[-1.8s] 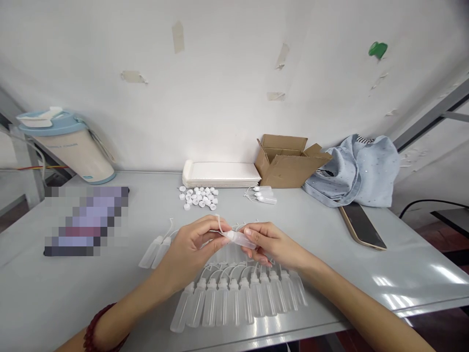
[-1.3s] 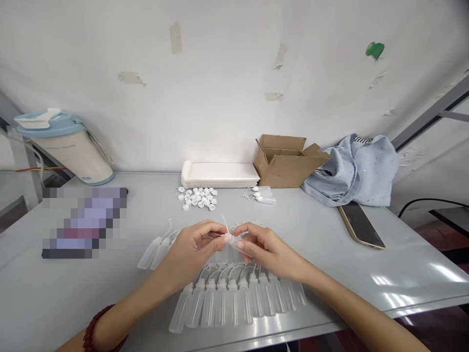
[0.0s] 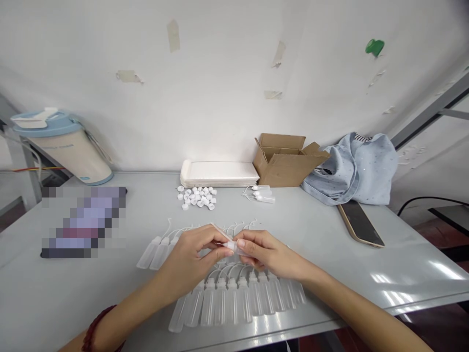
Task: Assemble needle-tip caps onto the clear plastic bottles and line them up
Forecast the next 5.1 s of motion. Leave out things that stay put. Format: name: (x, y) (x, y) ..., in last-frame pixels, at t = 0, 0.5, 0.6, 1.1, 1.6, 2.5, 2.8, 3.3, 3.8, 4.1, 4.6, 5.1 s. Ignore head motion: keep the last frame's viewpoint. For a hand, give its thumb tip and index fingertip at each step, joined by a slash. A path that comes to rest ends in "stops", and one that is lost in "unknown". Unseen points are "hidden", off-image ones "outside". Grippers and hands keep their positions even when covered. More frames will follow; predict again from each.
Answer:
clear plastic bottle: (240, 246) (239, 246) (240, 247) (246, 250) (246, 250) (245, 237) (244, 241) (245, 245) (242, 244) (242, 244) (244, 243) (248, 226)
white needle-tip cap: (229, 245) (230, 245) (231, 246) (234, 248) (233, 249) (231, 240) (232, 245) (233, 252) (231, 250) (232, 248) (231, 251) (237, 229)
left hand: (230, 247)/(231, 250) (232, 242)/(231, 251) (232, 244)/(230, 254) (228, 252)/(232, 257) (234, 249)/(232, 260) (233, 240)/(230, 260) (230, 250)/(224, 269) (236, 251)/(224, 285) (227, 253)/(226, 265) (231, 251)/(229, 261) (236, 253)/(221, 282) (216, 228)/(219, 224)
right hand: (237, 240)/(241, 256) (237, 242)/(235, 257) (238, 243)/(234, 257) (239, 235)/(242, 247) (239, 236)/(240, 243) (241, 236)/(236, 237) (244, 233)/(239, 243) (243, 241)/(236, 247) (239, 234)/(239, 248) (241, 231)/(243, 249) (240, 240)/(235, 247) (245, 220)/(243, 229)

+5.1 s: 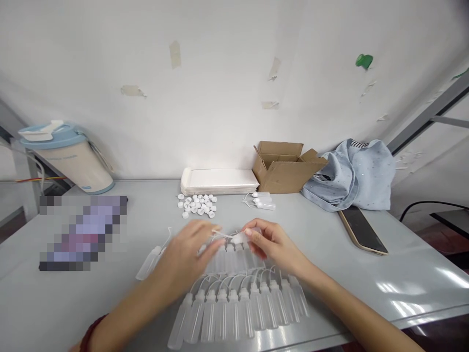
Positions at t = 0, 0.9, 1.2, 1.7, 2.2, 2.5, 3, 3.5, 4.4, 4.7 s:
clear plastic bottle: (248, 236) (270, 210) (267, 214) stops
clear plastic bottle: hidden (258, 254) (258, 254) (260, 254) (249, 259) (243, 259) (244, 252) (245, 254) stops
white needle-tip cap: (237, 239) (261, 210) stops
white needle-tip cap: hidden (188, 218) (192, 220) (207, 231) (224, 245) (227, 249) (230, 249) stops
left hand: (216, 237)/(220, 232) (188, 218)/(193, 220) (192, 221)/(197, 221) (209, 232)/(211, 232) (226, 242)/(228, 240) (228, 248)/(235, 244) (224, 247)/(232, 252) (229, 248)/(230, 250) (228, 254)/(236, 249) (230, 251)/(231, 255)
right hand: (245, 229)/(244, 238) (269, 213)/(266, 211) (259, 236)/(269, 248) (260, 246)/(272, 255) (244, 251)/(249, 260) (238, 252)/(234, 262) (238, 241)/(240, 264) (240, 239)/(245, 265) (239, 238)/(239, 259) (239, 237)/(234, 253)

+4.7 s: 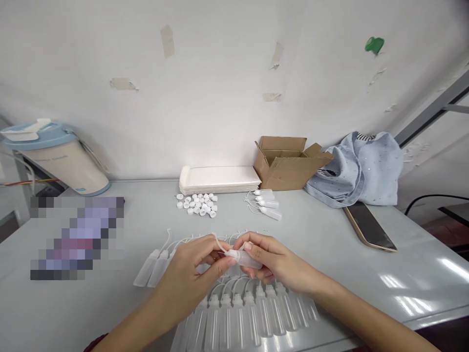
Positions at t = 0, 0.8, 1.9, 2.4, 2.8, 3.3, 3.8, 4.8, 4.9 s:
clear plastic bottle: (250, 260) (248, 261) (248, 262) (248, 265) (250, 263) (248, 269) (257, 231) (274, 201) (273, 199)
white needle-tip cap: (234, 254) (235, 260) (238, 262) (234, 263) (237, 261) (237, 267) (246, 230) (261, 201) (260, 199)
left hand: (233, 255)/(234, 259) (229, 262)/(239, 266) (231, 272)/(237, 274) (235, 263)/(230, 285) (227, 271)/(239, 270) (236, 269)/(233, 283) (218, 234)/(227, 231) (201, 222)/(211, 222) (200, 222)/(210, 222)
right hand: (243, 240)/(238, 256) (241, 256)/(245, 264) (242, 254)/(247, 274) (242, 270)/(233, 263) (241, 260)/(240, 264) (242, 258)/(245, 263) (255, 226)/(254, 230) (275, 206)/(271, 202) (277, 201)/(272, 197)

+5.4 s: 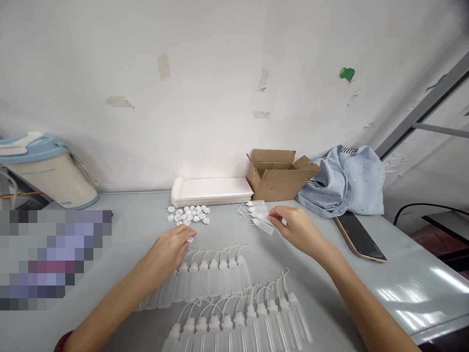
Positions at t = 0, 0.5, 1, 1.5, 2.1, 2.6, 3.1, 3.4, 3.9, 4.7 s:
clear plastic bottle: (301, 319) (302, 317) (307, 293) (259, 237) (245, 259) (232, 267) (234, 267) (237, 272) (238, 274) (239, 277)
white needle-tip cap: (190, 239) (195, 233) (200, 240) (211, 253) (217, 254) (219, 261) (220, 265) (225, 271) stops
left hand: (191, 235)/(198, 236) (200, 235)/(197, 233) (204, 243)/(199, 241) (215, 257)/(213, 257) (220, 257)/(222, 255) (217, 261)/(231, 258) (221, 267)/(224, 266) (217, 270)/(229, 275) (221, 272)/(230, 273) (223, 276)/(234, 266)
right hand: (273, 216)/(272, 222) (305, 300)/(322, 290) (302, 280)/(313, 279) (253, 241)/(251, 243) (243, 255)/(235, 245) (237, 271)/(226, 267) (237, 271)/(224, 260) (234, 264)/(228, 257) stops

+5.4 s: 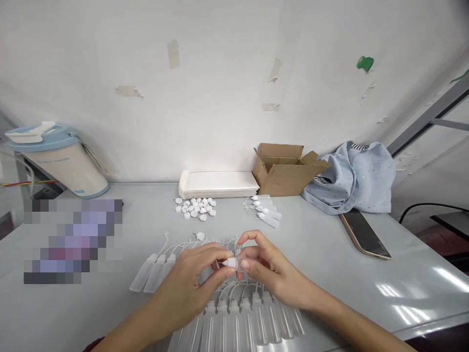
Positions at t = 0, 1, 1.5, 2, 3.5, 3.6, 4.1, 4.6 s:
clear plastic bottle: (247, 266) (245, 265) (244, 260) (242, 265) (273, 214) stops
clear plastic bottle: (295, 321) (295, 321) (295, 321) (295, 321) (295, 321) (295, 321) (302, 307) (288, 269)
white needle-tip cap: (231, 263) (230, 266) (230, 260) (229, 266) (263, 209) stops
white needle-tip cap: (200, 236) (200, 236) (200, 236) (200, 236) (199, 231) (200, 230) (202, 230) (215, 243)
left hand: (231, 265)/(234, 271) (233, 262)/(230, 288) (234, 255)/(232, 287) (234, 260)/(228, 295) (200, 233)/(203, 233) (201, 232)/(203, 233) (205, 233)/(205, 233) (217, 244)/(216, 244)
right hand: (241, 261)/(239, 250) (245, 268)/(234, 259) (242, 261)/(233, 257) (244, 269)/(231, 261) (281, 211)/(278, 218) (286, 234)/(290, 247) (290, 294)/(317, 310) (284, 267)/(298, 277)

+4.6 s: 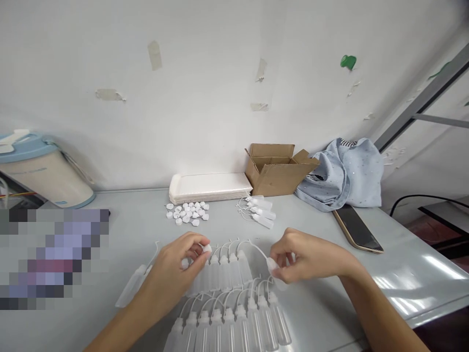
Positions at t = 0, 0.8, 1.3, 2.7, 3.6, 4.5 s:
clear plastic bottle: (278, 275) (243, 274) (232, 271) (237, 284) (237, 279) (234, 271)
white needle-tip cap: (207, 249) (223, 266) (220, 266) (222, 273) stops
left hand: (209, 250)/(209, 250) (224, 268)/(230, 265) (221, 267)/(229, 270) (223, 277)/(229, 268) (221, 271)/(228, 271) (225, 271)/(226, 287)
right hand: (278, 269)/(293, 279) (242, 280)/(236, 272) (236, 275)/(224, 265) (237, 263)/(223, 283) (233, 258)/(229, 269) (233, 273)/(222, 276)

